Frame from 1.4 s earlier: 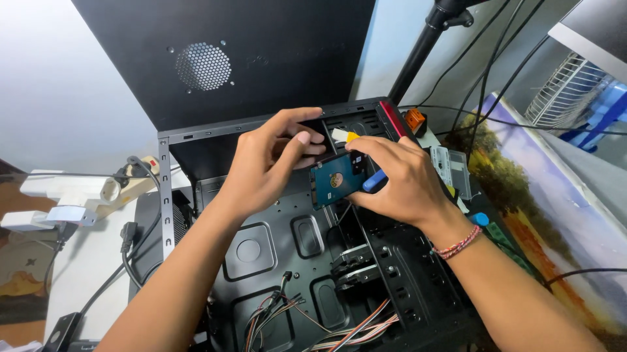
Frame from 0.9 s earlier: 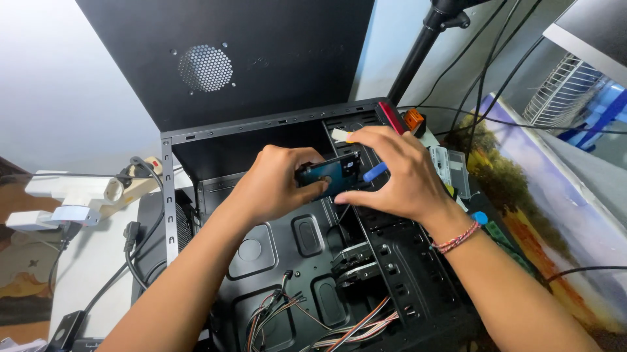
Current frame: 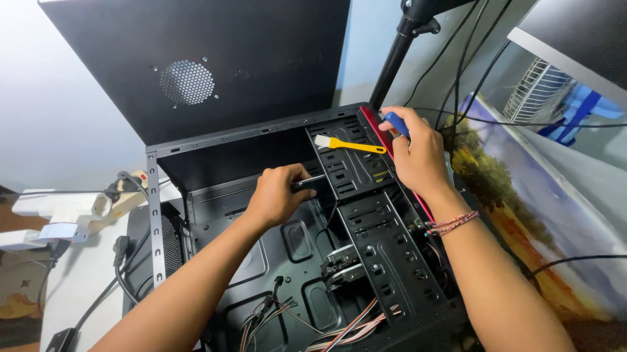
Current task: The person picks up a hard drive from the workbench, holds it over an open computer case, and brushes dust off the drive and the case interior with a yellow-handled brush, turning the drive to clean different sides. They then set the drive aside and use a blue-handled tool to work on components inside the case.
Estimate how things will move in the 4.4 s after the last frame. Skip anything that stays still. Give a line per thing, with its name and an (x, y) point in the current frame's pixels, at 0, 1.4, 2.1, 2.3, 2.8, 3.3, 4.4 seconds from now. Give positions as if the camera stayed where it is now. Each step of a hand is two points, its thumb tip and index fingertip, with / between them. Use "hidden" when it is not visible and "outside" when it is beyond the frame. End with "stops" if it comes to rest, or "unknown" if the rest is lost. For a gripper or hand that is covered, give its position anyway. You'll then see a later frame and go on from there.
blue-handled screwdriver: (397, 123) (470, 167) (482, 163) (482, 164) (472, 160) stops
right hand: (402, 135)/(388, 110) (460, 169)/(466, 166) (477, 161)/(478, 161) (477, 161)/(477, 162) (463, 161)/(466, 160) (468, 158)/(471, 158) (463, 162)/(468, 160)

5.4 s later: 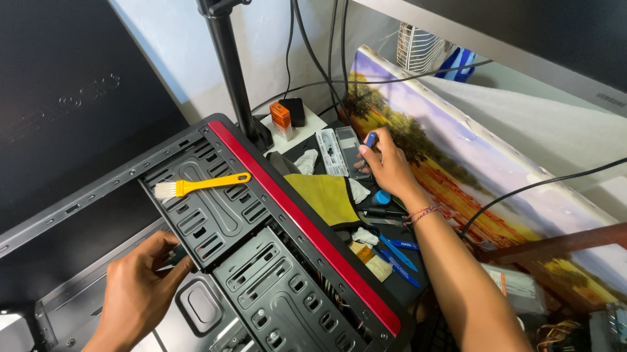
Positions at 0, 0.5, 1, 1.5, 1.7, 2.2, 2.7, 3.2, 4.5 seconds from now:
hard drive with teal circuit board: (175, 255) (177, 256) (177, 251) (178, 249) (178, 249) (176, 250) (173, 250) (180, 244) (141, 287)
blue-handled screwdriver: (369, 143) (372, 142) (377, 144) (376, 144) (374, 144) (372, 143) (354, 125) (196, 136) (188, 187)
left hand: (196, 258)/(185, 246) (196, 257)/(183, 246) (196, 254)/(182, 243) (194, 255)/(184, 241) (194, 253)/(184, 241) (193, 254)/(181, 240) (194, 255)/(182, 243) (196, 250)/(188, 240) (136, 265)/(141, 258)
right hand: (362, 149)/(368, 143) (363, 147)/(369, 139) (356, 166)/(373, 142) (356, 166)/(374, 145) (357, 165)/(374, 149) (355, 161)/(370, 150) (327, 157)/(343, 131) (176, 188)/(190, 153) (176, 227)/(183, 202)

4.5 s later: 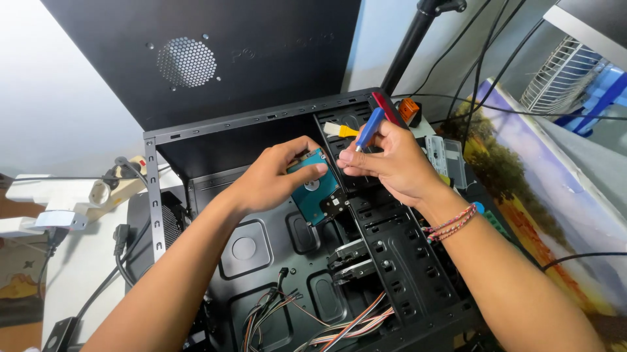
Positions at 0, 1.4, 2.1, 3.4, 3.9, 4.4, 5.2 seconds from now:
hard drive with teal circuit board: (315, 188) (309, 205) (319, 178) (306, 209) (305, 200) (312, 187) (309, 185)
blue-handled screwdriver: (369, 129) (363, 132) (365, 133) (366, 155) (378, 144) (353, 177) (379, 146)
left hand: (324, 169)/(318, 168) (338, 172)/(324, 164) (336, 168)/(323, 168) (339, 173)/(329, 166) (339, 164)/(324, 154) (322, 144)/(307, 152) (299, 188)/(298, 170)
right hand: (350, 156)/(355, 141) (343, 158)/(348, 142) (340, 153)/(349, 145) (344, 166)/(342, 172) (351, 158)/(347, 162) (334, 197)/(340, 196) (354, 150)/(354, 149)

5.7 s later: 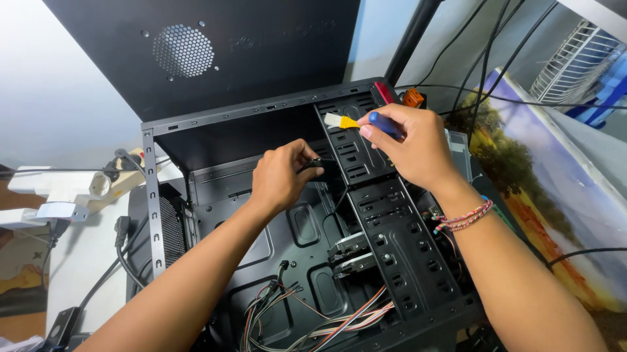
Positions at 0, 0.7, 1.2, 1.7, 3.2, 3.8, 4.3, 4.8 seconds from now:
hard drive with teal circuit board: (312, 166) (327, 159) stops
blue-handled screwdriver: (385, 125) (379, 127) (377, 129) (377, 129) (373, 133) (375, 135) (371, 134) (368, 138)
left hand: (321, 173)/(311, 161) (339, 163)/(335, 157) (342, 158)/(341, 154) stops
right hand: (363, 130)/(362, 123) (363, 132)/(365, 122) (362, 135)/(365, 125) (362, 134)/(363, 122) (359, 139)/(360, 130) (356, 141)/(357, 132) (354, 142)/(356, 132) (352, 148)/(350, 139)

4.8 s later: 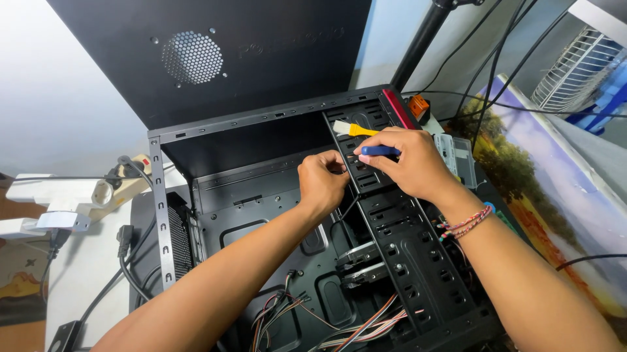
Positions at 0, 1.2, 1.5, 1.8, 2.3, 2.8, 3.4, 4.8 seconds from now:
blue-handled screwdriver: (379, 151) (374, 155) (374, 156) (374, 157) (385, 152) (366, 169) (374, 158) (371, 151)

